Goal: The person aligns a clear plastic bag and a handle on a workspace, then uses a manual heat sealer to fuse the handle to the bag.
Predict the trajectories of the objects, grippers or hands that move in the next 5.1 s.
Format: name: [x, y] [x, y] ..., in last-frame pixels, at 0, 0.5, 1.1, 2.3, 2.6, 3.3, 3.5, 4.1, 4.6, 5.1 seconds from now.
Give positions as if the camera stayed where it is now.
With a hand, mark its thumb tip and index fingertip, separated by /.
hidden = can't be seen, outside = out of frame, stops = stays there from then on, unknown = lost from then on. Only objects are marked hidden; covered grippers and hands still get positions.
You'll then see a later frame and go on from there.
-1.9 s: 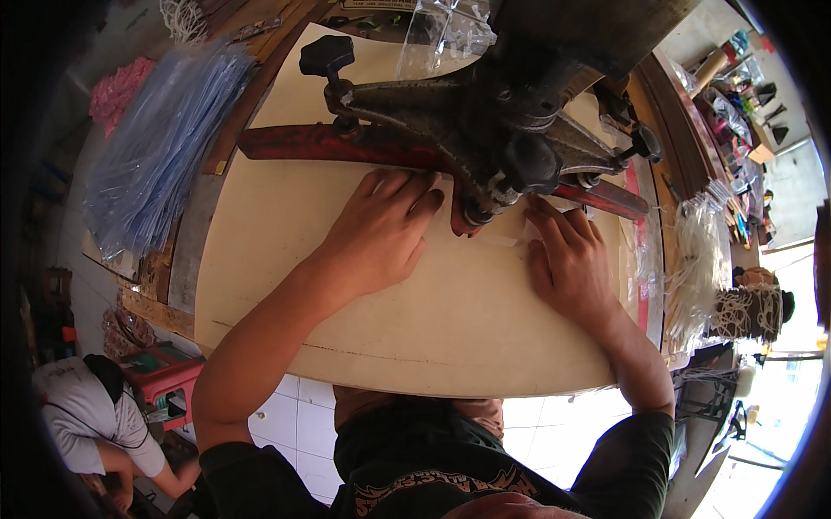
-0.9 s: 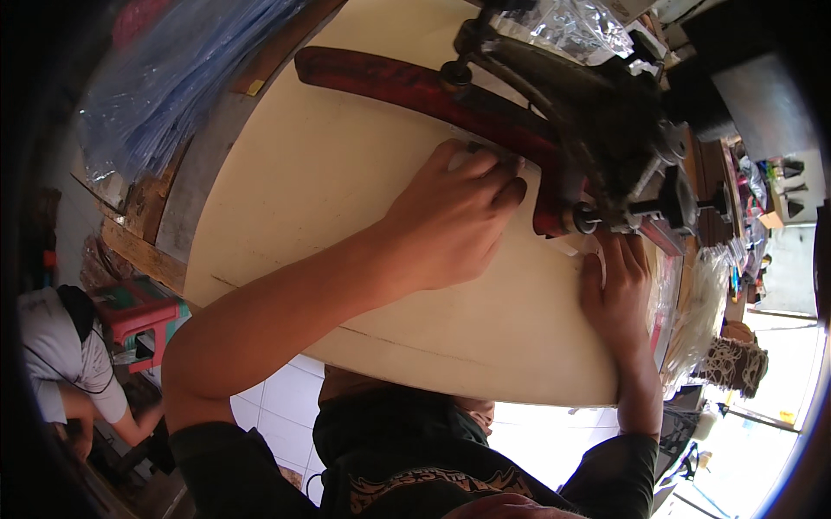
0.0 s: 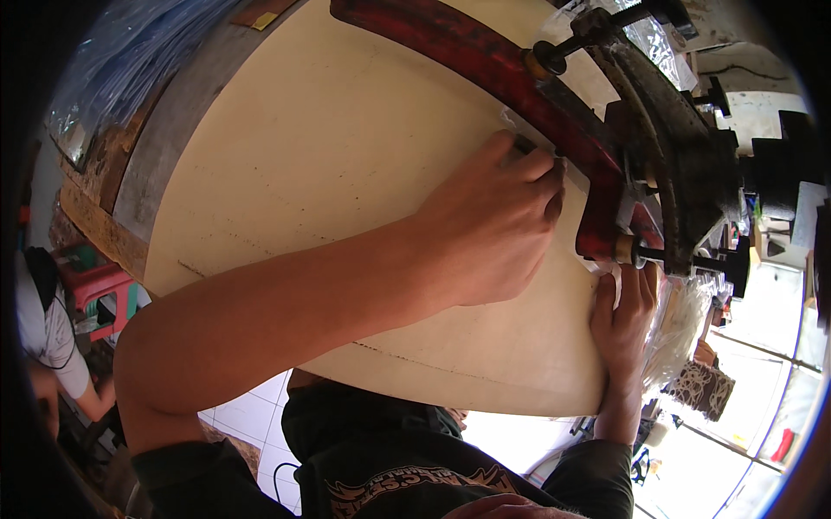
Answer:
clear plastic bag with handle: [592, 267] [592, 267] [591, 267] [567, 178] [563, 174] [588, 265] stops
left hand: [524, 237]/[542, 189] [525, 238]/[540, 190] [523, 237]/[540, 191] [607, 388]/[615, 356] [596, 354]/[608, 334] [512, 240]/[545, 209] [516, 241]/[557, 191] [515, 240]/[544, 186] [516, 243]/[542, 188] [518, 243]/[544, 194]

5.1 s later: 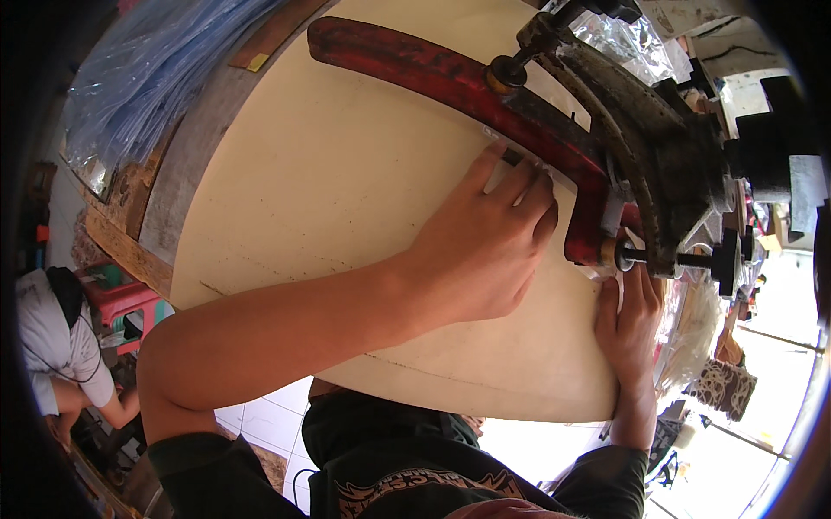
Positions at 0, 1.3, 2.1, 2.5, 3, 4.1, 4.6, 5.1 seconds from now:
clear plastic bag with handle: [588, 271] [587, 238] [584, 244] [584, 244] [579, 246] [590, 241] stops
left hand: [516, 251]/[538, 201] [475, 231]/[518, 202] [476, 234]/[525, 208] [475, 234]/[526, 215] [476, 236]/[531, 215] [488, 212]/[511, 207] [499, 209]/[513, 208] [502, 211]/[512, 208]
right hand: [616, 279]/[615, 251] [608, 280]/[615, 247] [604, 276]/[614, 243] [601, 271]/[613, 239] [598, 270]/[611, 239] [634, 283]/[632, 283] stops

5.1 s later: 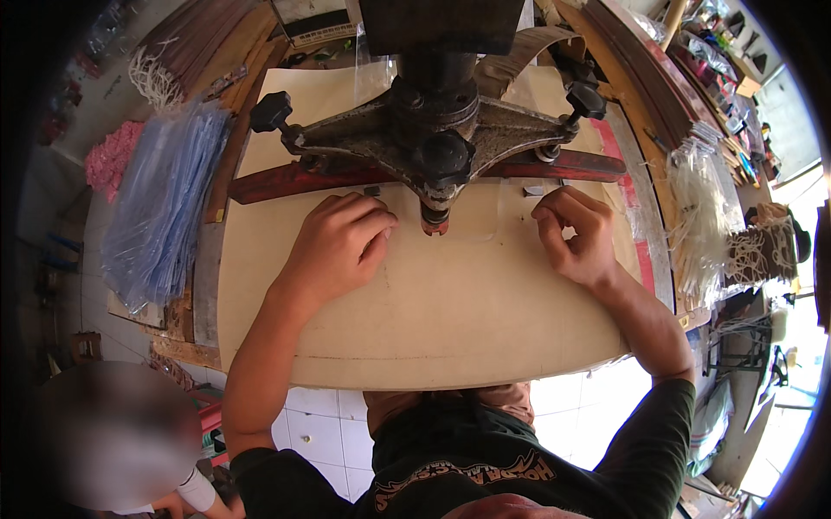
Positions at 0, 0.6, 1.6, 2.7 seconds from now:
clear plastic bag with handle: [467, 210] [469, 207] [470, 208] [477, 227]
left hand: [384, 231]/[388, 225] [380, 227]/[397, 212] [389, 231]/[408, 202] [399, 234]/[409, 215]
right hand: [547, 215]/[543, 216] [528, 214]/[516, 199] [520, 221]/[508, 197] [526, 223]/[506, 196]

